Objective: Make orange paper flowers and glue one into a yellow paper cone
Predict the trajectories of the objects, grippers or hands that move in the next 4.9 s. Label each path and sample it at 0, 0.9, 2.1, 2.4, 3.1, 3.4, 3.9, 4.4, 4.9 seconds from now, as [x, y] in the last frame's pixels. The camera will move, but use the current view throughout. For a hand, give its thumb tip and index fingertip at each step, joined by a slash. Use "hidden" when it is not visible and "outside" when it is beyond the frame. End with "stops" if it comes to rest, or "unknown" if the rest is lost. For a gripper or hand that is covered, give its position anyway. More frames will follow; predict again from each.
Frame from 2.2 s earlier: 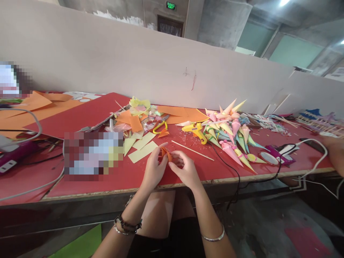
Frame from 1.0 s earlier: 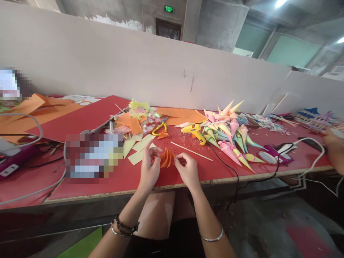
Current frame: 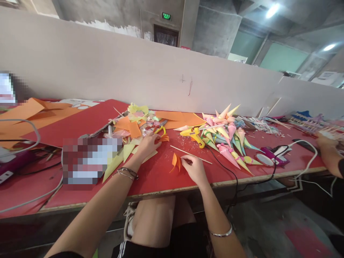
orange paper flower petals: [176, 163] [159, 147] [159, 148] [160, 147] [161, 146] [160, 146] [161, 147] [161, 150] [166, 138]
left hand: [159, 142]/[161, 140] [156, 132]/[158, 133] [160, 136]/[162, 138] [160, 136]/[162, 139] [160, 140]/[163, 135] [158, 140]/[162, 140] [161, 140]/[165, 141] [161, 138]/[164, 138] [164, 140]/[162, 143]
right hand: [183, 159]/[179, 160] [166, 137]/[167, 134] [165, 142]/[164, 140] [165, 143]/[165, 141] [171, 143]/[168, 143] [171, 143]/[168, 143] [168, 143]/[167, 141] [168, 146]/[166, 146] [173, 138]/[174, 139]

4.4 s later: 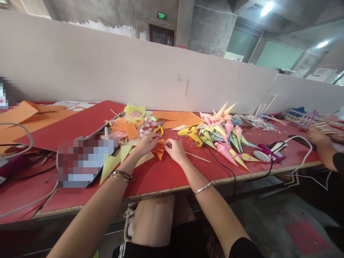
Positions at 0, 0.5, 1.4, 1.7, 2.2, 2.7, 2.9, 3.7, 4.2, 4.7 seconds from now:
orange paper flower petals: [159, 150] [163, 138] [158, 147] [155, 145] [158, 149] stops
yellow hot glue gun: [191, 133] [191, 133] [190, 132] [186, 122] [178, 135] [175, 139] stops
left hand: [158, 138]/[162, 139] [161, 140]/[160, 143] [154, 144]/[158, 145] [149, 140]/[153, 143] [153, 145]/[157, 148] stops
right hand: [165, 146]/[164, 146] [170, 138]/[172, 139] [193, 138]/[195, 136] [191, 127]/[191, 125] [179, 144]/[180, 132] [180, 146]/[178, 139] [180, 145]/[179, 139] [181, 144]/[178, 136] [182, 142]/[180, 133] [182, 142]/[179, 134]

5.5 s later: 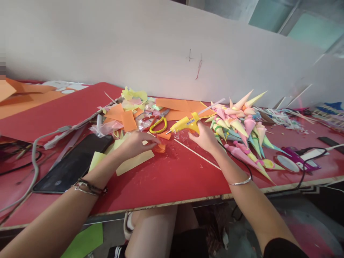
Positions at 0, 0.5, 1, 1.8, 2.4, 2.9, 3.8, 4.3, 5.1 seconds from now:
orange paper flower petals: [160, 148] [160, 147] [159, 146] [160, 153] [165, 153] [165, 151] [163, 150] [167, 151] [168, 150]
small orange paper petal: [165, 136] [165, 136] [165, 136] [164, 138] [170, 144] [171, 145] [172, 145] hidden hidden
yellow hot glue gun: [187, 124] [197, 121] [197, 125] stops
left hand: [155, 143]/[159, 144] [156, 144]/[157, 146] [155, 144]/[156, 146] [157, 149]/[158, 151] [160, 150]/[161, 152] [160, 147]/[160, 149] [159, 144]/[160, 146] [161, 148]/[164, 147] [163, 145]/[162, 145]
right hand: [190, 133]/[192, 125] [200, 128]/[203, 126] [199, 134]/[203, 133] [170, 132]/[169, 136] [176, 144]/[178, 145] [176, 146]/[179, 149] [173, 154]/[175, 144] [173, 156]/[172, 144] [177, 144]/[179, 149]

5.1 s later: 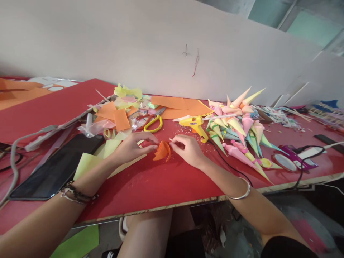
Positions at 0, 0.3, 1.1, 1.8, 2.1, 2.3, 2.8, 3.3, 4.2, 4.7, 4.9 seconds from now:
left hand: [157, 145]/[156, 146] [157, 146]/[155, 146] [159, 149]/[159, 149] [160, 149]/[160, 151] [160, 150]/[159, 151] [160, 150]/[159, 153] [160, 150]/[159, 152] [159, 151]/[159, 152] [159, 149]/[158, 150] [158, 146]/[157, 146] [156, 143]/[156, 144]
right hand: [171, 144]/[174, 150] [172, 145]/[173, 147] [170, 151]/[174, 152] [170, 148]/[170, 149] [169, 150]/[171, 153] [170, 150]/[166, 149] [169, 148]/[169, 152] [169, 150]/[169, 154] [168, 152]/[170, 155] [168, 149]/[167, 147] [167, 152]/[165, 142]

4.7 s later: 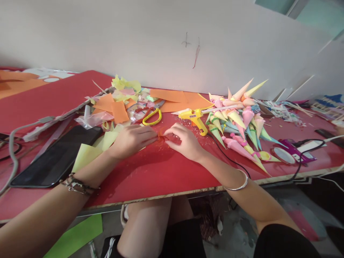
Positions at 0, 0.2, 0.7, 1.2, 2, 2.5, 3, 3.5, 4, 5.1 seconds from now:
orange paper flower petals: [161, 139] [160, 139] [161, 142] [161, 143] [160, 145] [163, 145] stops
left hand: [156, 139]/[155, 139] [154, 136]/[155, 137] [155, 138]/[158, 140] [157, 140]/[159, 142] [160, 147]/[159, 138] [159, 144]/[159, 139] [160, 143]/[161, 139] [160, 143]/[162, 141] stops
right hand: [166, 141]/[165, 139] [165, 144]/[163, 134] [164, 147]/[163, 136] [163, 148]/[164, 141] [166, 147]/[170, 149] [166, 139]/[165, 139] stops

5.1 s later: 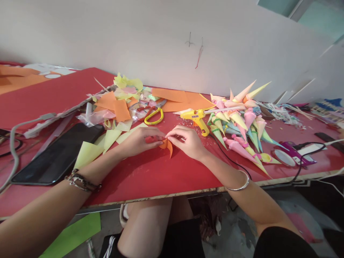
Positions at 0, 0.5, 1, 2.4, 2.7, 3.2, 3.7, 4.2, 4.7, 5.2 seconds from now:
right hand: [169, 138]/[166, 140] [167, 140]/[168, 142] [168, 140]/[169, 143] [170, 134]/[170, 137] [172, 133]/[175, 138] [169, 136]/[173, 139] [169, 136]/[169, 138] stops

